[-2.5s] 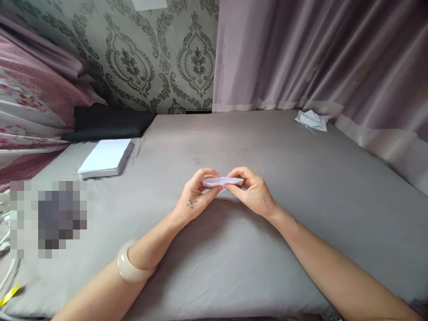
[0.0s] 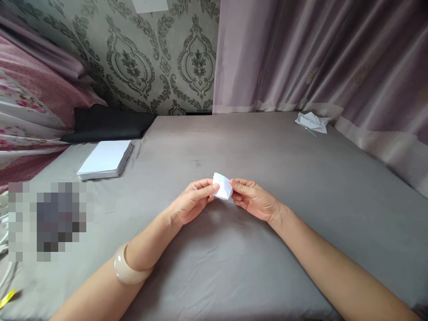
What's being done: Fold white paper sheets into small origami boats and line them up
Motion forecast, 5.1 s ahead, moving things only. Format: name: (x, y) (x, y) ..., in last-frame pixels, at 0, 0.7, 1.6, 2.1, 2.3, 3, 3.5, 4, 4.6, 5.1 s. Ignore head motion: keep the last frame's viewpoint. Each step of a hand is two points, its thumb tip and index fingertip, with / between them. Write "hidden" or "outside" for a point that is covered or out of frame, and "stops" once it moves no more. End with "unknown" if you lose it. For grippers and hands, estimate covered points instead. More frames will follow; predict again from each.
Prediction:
white folded origami paper: (223, 186) (227, 176) (227, 188) (224, 189) (224, 189) (225, 193) (226, 198) (223, 189) (221, 180) (221, 183)
left hand: (219, 185)/(221, 190) (220, 189)/(220, 187) (222, 186)/(219, 177) (219, 191)/(221, 192) (218, 186)/(219, 191) (219, 189)/(218, 189) (222, 197)/(219, 193) (222, 183)/(221, 187) (214, 182)/(217, 184) (216, 186)/(215, 190)
right hand: (231, 181)/(230, 190) (241, 171)/(236, 165) (230, 181)/(217, 177) (229, 193)/(225, 194) (229, 187)/(227, 193) (231, 187)/(231, 189) (230, 194)/(223, 187) (227, 186)/(229, 185) (226, 179)/(223, 180) (226, 188)/(224, 191)

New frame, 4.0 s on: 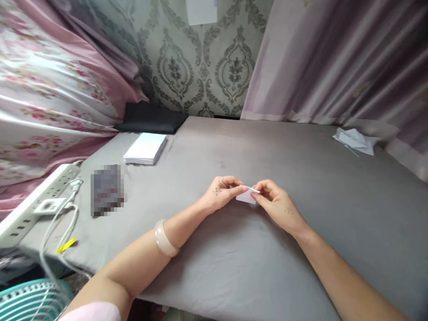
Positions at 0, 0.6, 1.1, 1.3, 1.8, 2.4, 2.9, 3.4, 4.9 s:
white folded origami paper: (247, 194) (245, 186) (243, 188) (243, 189) (244, 189) (243, 189) (243, 188) (243, 187) (244, 191)
left hand: (248, 188)/(245, 193) (239, 186)/(241, 188) (238, 191)/(237, 194) (237, 188)/(234, 191) (239, 191)/(243, 194) (232, 199)/(236, 201) (239, 191)/(239, 191) (238, 192)/(238, 191) (245, 188)/(237, 190)
right hand: (251, 192)/(253, 192) (250, 185)/(247, 186) (249, 194)/(246, 197) (249, 189)/(249, 195) (249, 191)/(245, 189) (256, 202)/(248, 199) (248, 193)/(244, 187) stops

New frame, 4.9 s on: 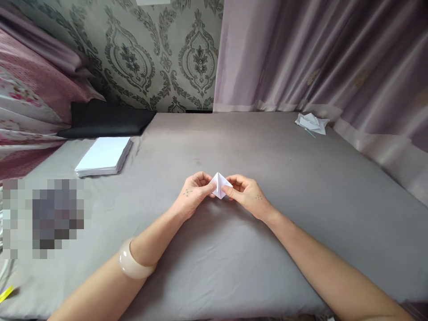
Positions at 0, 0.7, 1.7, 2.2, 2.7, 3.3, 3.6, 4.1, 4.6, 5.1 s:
white folded origami paper: (220, 185) (224, 190) (225, 190) (221, 181) (225, 193) (225, 191) (225, 191) (224, 186) (225, 190) (226, 185)
left hand: (220, 182)/(214, 185) (219, 191)/(220, 188) (225, 190)/(221, 187) (220, 181)/(218, 177) (226, 186)/(224, 185) (225, 183)/(224, 185) (225, 182)/(223, 188) (224, 181)/(222, 184) (221, 186)/(225, 179) (225, 187)/(223, 190)
right hand: (224, 186)/(222, 184) (227, 191)/(231, 189) (227, 186)/(227, 187) (226, 183)/(228, 178) (229, 185)/(226, 183) (229, 188)/(224, 189) (229, 186)/(227, 192) (233, 179)/(225, 180) (229, 181)/(228, 188) (232, 178)/(231, 183)

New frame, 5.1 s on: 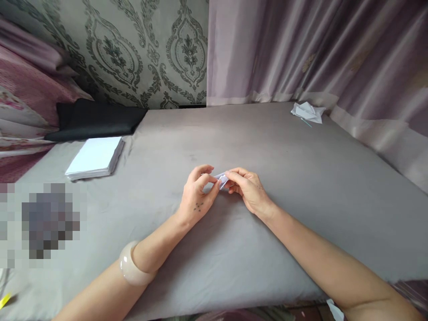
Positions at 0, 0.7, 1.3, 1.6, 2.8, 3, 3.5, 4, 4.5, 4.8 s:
left hand: (220, 182)/(218, 186) (218, 175)/(219, 176) (221, 180)/(222, 178) (222, 183)/(218, 175) (216, 174)/(222, 181) (218, 177)/(220, 180) (216, 175)/(216, 177) (225, 184)/(223, 181) (220, 183)/(211, 184) (221, 185)/(221, 184)
right hand: (226, 173)/(226, 178) (225, 171)/(225, 180) (221, 176)/(226, 179) (221, 178)/(223, 176) (223, 175)/(220, 178) (223, 175)/(221, 172) (223, 177)/(220, 167) (221, 179)/(222, 177) (221, 182)/(228, 184) (221, 182)/(228, 185)

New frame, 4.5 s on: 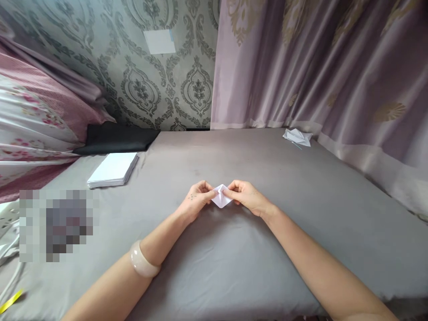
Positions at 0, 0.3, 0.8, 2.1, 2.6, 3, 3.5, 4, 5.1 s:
left hand: (220, 193)/(213, 194) (221, 195)/(221, 195) (223, 193)/(221, 197) (219, 188)/(217, 191) (220, 186)/(216, 192) (221, 186)/(219, 191) (224, 192)/(226, 191) (214, 195)/(221, 196) (215, 192)/(218, 195)
right hand: (221, 191)/(228, 195) (221, 193)/(227, 196) (224, 195)/(222, 197) (222, 191)/(219, 193) (223, 192)/(220, 196) (229, 183)/(226, 186) (225, 193)/(220, 193) (228, 194)/(223, 198) (217, 197)/(216, 194)

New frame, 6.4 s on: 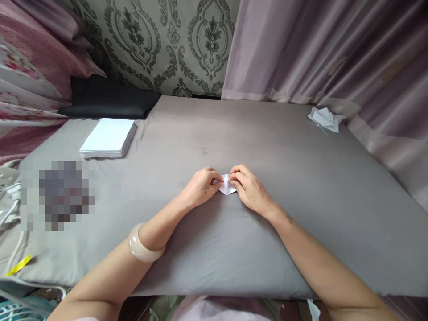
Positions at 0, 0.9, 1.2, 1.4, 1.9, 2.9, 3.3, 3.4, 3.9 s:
white folded origami paper: (227, 184) (225, 178) (222, 182) (223, 182) (223, 180) (221, 182) (226, 176) stops
left hand: (221, 183)/(224, 185) (228, 168)/(226, 174) (227, 169)/(224, 174) (229, 171)/(226, 176) (227, 172)/(224, 174) (227, 174)/(224, 174) (224, 166)/(226, 172) (227, 172)/(228, 173) (229, 173)/(226, 172)

